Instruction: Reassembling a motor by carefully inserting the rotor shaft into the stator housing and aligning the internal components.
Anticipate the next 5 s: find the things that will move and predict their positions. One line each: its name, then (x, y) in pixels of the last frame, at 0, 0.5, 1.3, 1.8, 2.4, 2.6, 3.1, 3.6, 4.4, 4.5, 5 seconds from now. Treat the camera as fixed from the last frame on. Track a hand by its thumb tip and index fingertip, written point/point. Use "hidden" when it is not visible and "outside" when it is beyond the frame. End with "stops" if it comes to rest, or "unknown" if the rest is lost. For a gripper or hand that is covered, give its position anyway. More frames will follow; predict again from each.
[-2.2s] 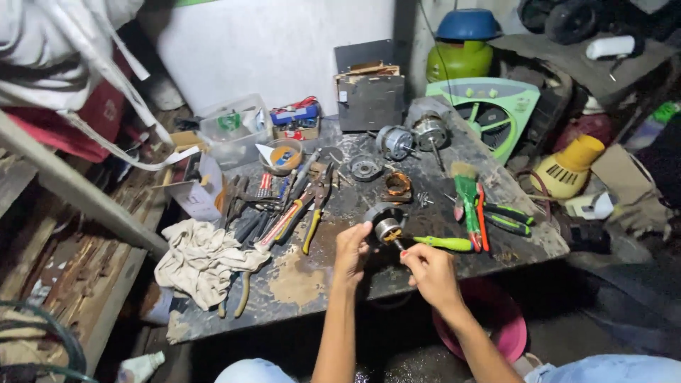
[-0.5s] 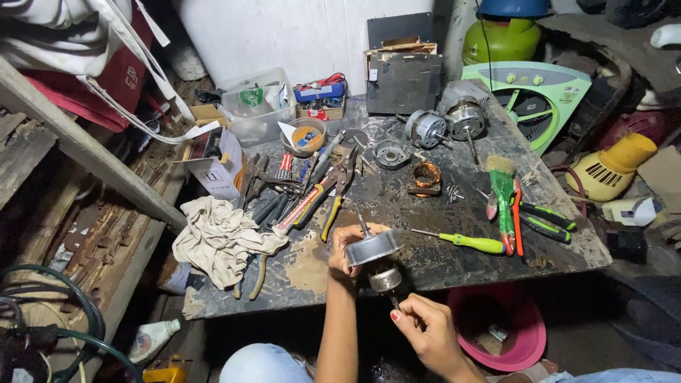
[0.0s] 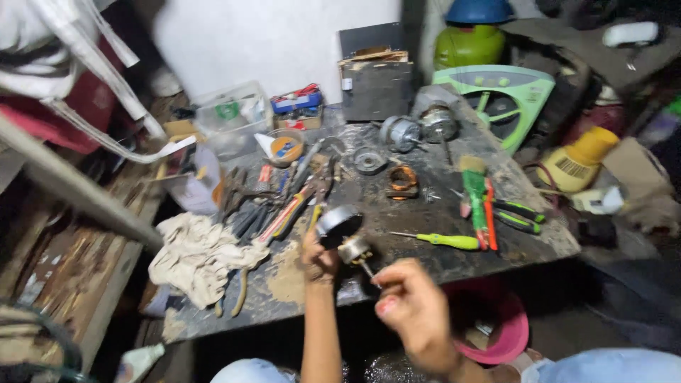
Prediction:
gray metal motor end housing: (338, 224) (333, 209) (355, 191) (364, 190) (363, 193) (357, 192) (358, 187) (362, 193) (358, 190) (357, 191) (347, 193)
motor rotor with shaft: (354, 251) (354, 234) (378, 212) (383, 212) (383, 216) (379, 213) (381, 211) (386, 214) (381, 212) (381, 212) (372, 206)
left hand: (326, 247)/(335, 216) (327, 232)/(325, 216) (354, 202)/(347, 199) (367, 200)/(356, 194) (364, 204)/(354, 197) (360, 201)/(351, 195) (361, 200)/(342, 187) (369, 206)/(346, 189) (359, 204)/(343, 189) (357, 204)/(342, 190) (342, 198)/(343, 194)

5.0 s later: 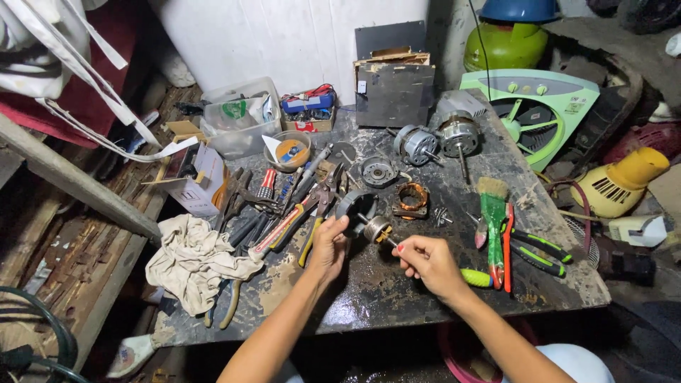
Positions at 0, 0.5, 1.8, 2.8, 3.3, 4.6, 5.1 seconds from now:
gray metal motor end housing: (354, 210) (372, 216) (368, 222) (352, 232) (357, 226) (366, 225) (378, 230)
motor rotor with shaft: (378, 229) (382, 230) (368, 233) (352, 247) (356, 241) (368, 242) (385, 245)
left hand: (348, 214)/(350, 209) (368, 230)/(369, 221) (363, 235)/(360, 224) (347, 241)/(349, 229) (354, 233)/(350, 227) (364, 234)/(354, 230) (369, 247)/(364, 234)
right hand: (399, 246)/(395, 253) (398, 254)/(397, 256) (386, 266)/(379, 236) (382, 275)/(365, 251) (413, 235)/(379, 237) (401, 242)/(382, 237) (399, 241)/(396, 237)

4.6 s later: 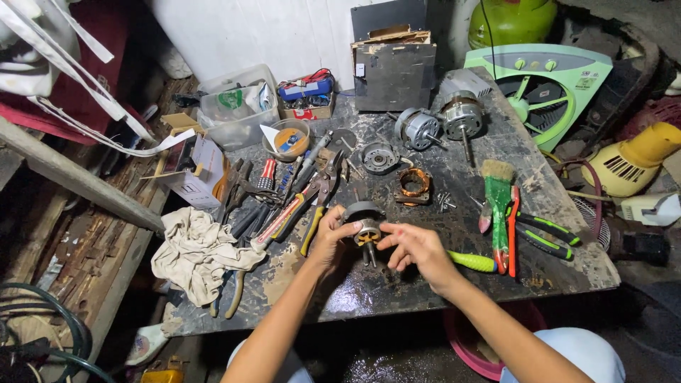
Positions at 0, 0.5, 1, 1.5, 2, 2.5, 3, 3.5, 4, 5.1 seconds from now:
gray metal motor end housing: (364, 214) (377, 218) (386, 227) (380, 226) (374, 221) (375, 222) (375, 222) (374, 219) (371, 218) (355, 208)
motor rotor with shaft: (367, 231) (385, 233) (399, 236) (393, 235) (390, 230) (390, 233) (393, 234) (390, 231) (387, 226) (359, 215)
lime green screwdriver: (469, 261) (469, 261) (469, 261) (469, 261) (469, 261) (469, 261) (469, 261) (469, 261) (469, 261) (439, 230)
left hand: (363, 222)/(353, 218) (368, 236)/(363, 223) (381, 243)/(364, 215) (375, 238)/(357, 209) (369, 234)/(350, 209) (368, 234)/(351, 211) (368, 233)/(352, 211) (366, 231)/(351, 210) (364, 227)/(348, 212) (341, 192)/(349, 198)
right hand: (401, 230)/(382, 225) (398, 229)/(396, 225) (392, 246)/(400, 232) (401, 229)/(397, 224) (416, 233)/(398, 208) (426, 236)/(407, 205) (386, 249)/(392, 222) (402, 230)/(404, 224) (402, 236)/(401, 230) (443, 240)/(440, 230)

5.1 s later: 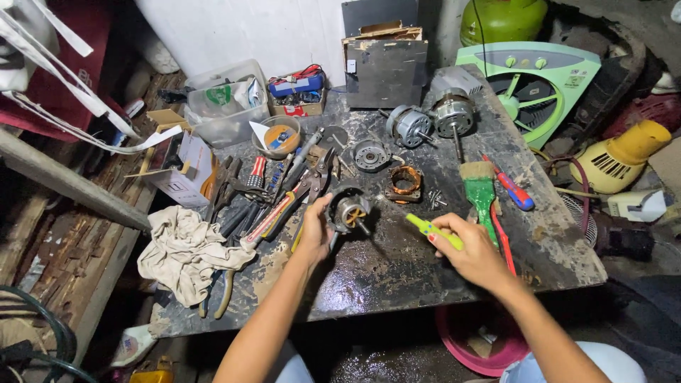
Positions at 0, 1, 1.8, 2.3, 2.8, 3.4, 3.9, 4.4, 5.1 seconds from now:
gray metal motor end housing: (347, 206) (339, 208) (338, 211) (350, 202) (344, 197) (338, 196) stops
motor rotor with shaft: (351, 214) (337, 216) (334, 219) (357, 209) (356, 205) (355, 197) stops
lime green screwdriver: (431, 230) (386, 239) (391, 242) (397, 230) (401, 231) (397, 228) (414, 215) (409, 218) (397, 226)
left hand: (333, 191)/(341, 196) (319, 200)/(333, 198) (320, 201)/(329, 204) (333, 198)/(334, 196) (338, 198)/(325, 194) (336, 196)/(321, 195) (336, 194)/(320, 195) (335, 194)/(322, 195) (333, 196)/(325, 198)
right hand: (435, 238)/(431, 228) (388, 248)/(391, 237) (389, 253)/(391, 242) (401, 237)/(403, 229) (405, 235)/(407, 227) (400, 237)/(399, 222) (416, 227)/(415, 216) (411, 233)/(409, 222) (400, 241)/(397, 232)

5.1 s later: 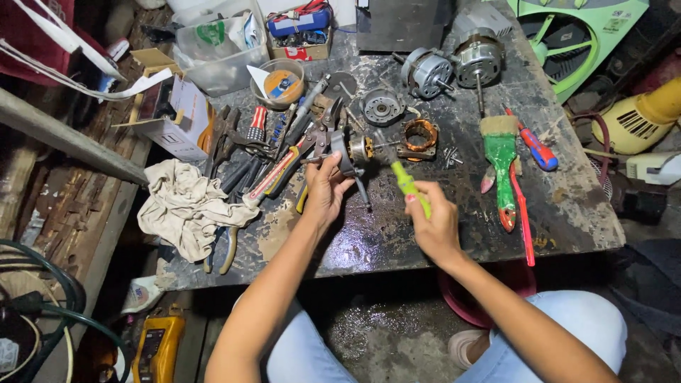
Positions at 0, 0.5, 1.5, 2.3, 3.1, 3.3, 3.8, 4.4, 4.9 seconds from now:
gray metal motor end housing: (340, 150) (340, 154) (334, 151) (368, 165) stops
motor rotor with shaft: (361, 148) (359, 150) (344, 154) (387, 175) (384, 175) (381, 176) (381, 174) (381, 178) (387, 179)
lime green screwdriver: (409, 186) (400, 196) (418, 187) (453, 181) stops
left hand: (339, 151)/(330, 154) (333, 151)/(329, 161) (319, 148)/(321, 150) (362, 172)/(343, 149) (359, 167)/(344, 151) (357, 168)/(343, 152) (356, 168)/(342, 151) (357, 163)/(341, 148) (357, 170)/(337, 146)
right hand: (410, 201)/(407, 192) (402, 208)/(403, 200) (423, 195)/(427, 188) (374, 189)/(388, 176) (376, 192)/(392, 162) (383, 178)/(390, 172) (381, 184)/(390, 171) (389, 187)/(389, 168) (377, 186)/(383, 173)

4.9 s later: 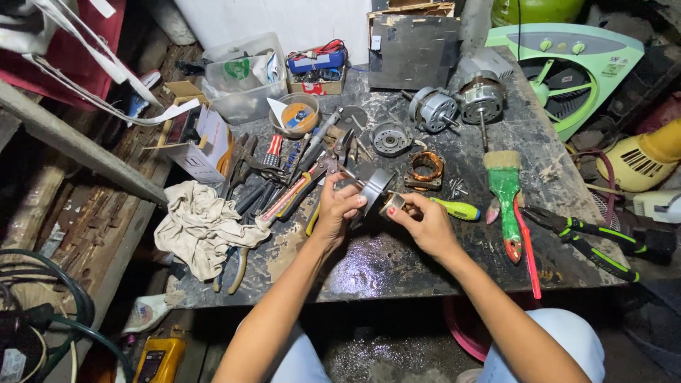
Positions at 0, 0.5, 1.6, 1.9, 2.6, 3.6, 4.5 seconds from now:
gray metal motor end housing: (375, 189) (370, 189) (381, 196) (382, 197) (376, 197) (384, 200) (376, 195)
left hand: (365, 196)/(347, 174) (369, 201)/(345, 172) (379, 219)/(346, 166) (379, 222)/(346, 166) (375, 223)/(343, 166) (379, 228)/(350, 167) (371, 222)/(339, 164)
right hand: (384, 212)/(390, 200) (386, 219)/(398, 197) (387, 225)/(398, 195) stops

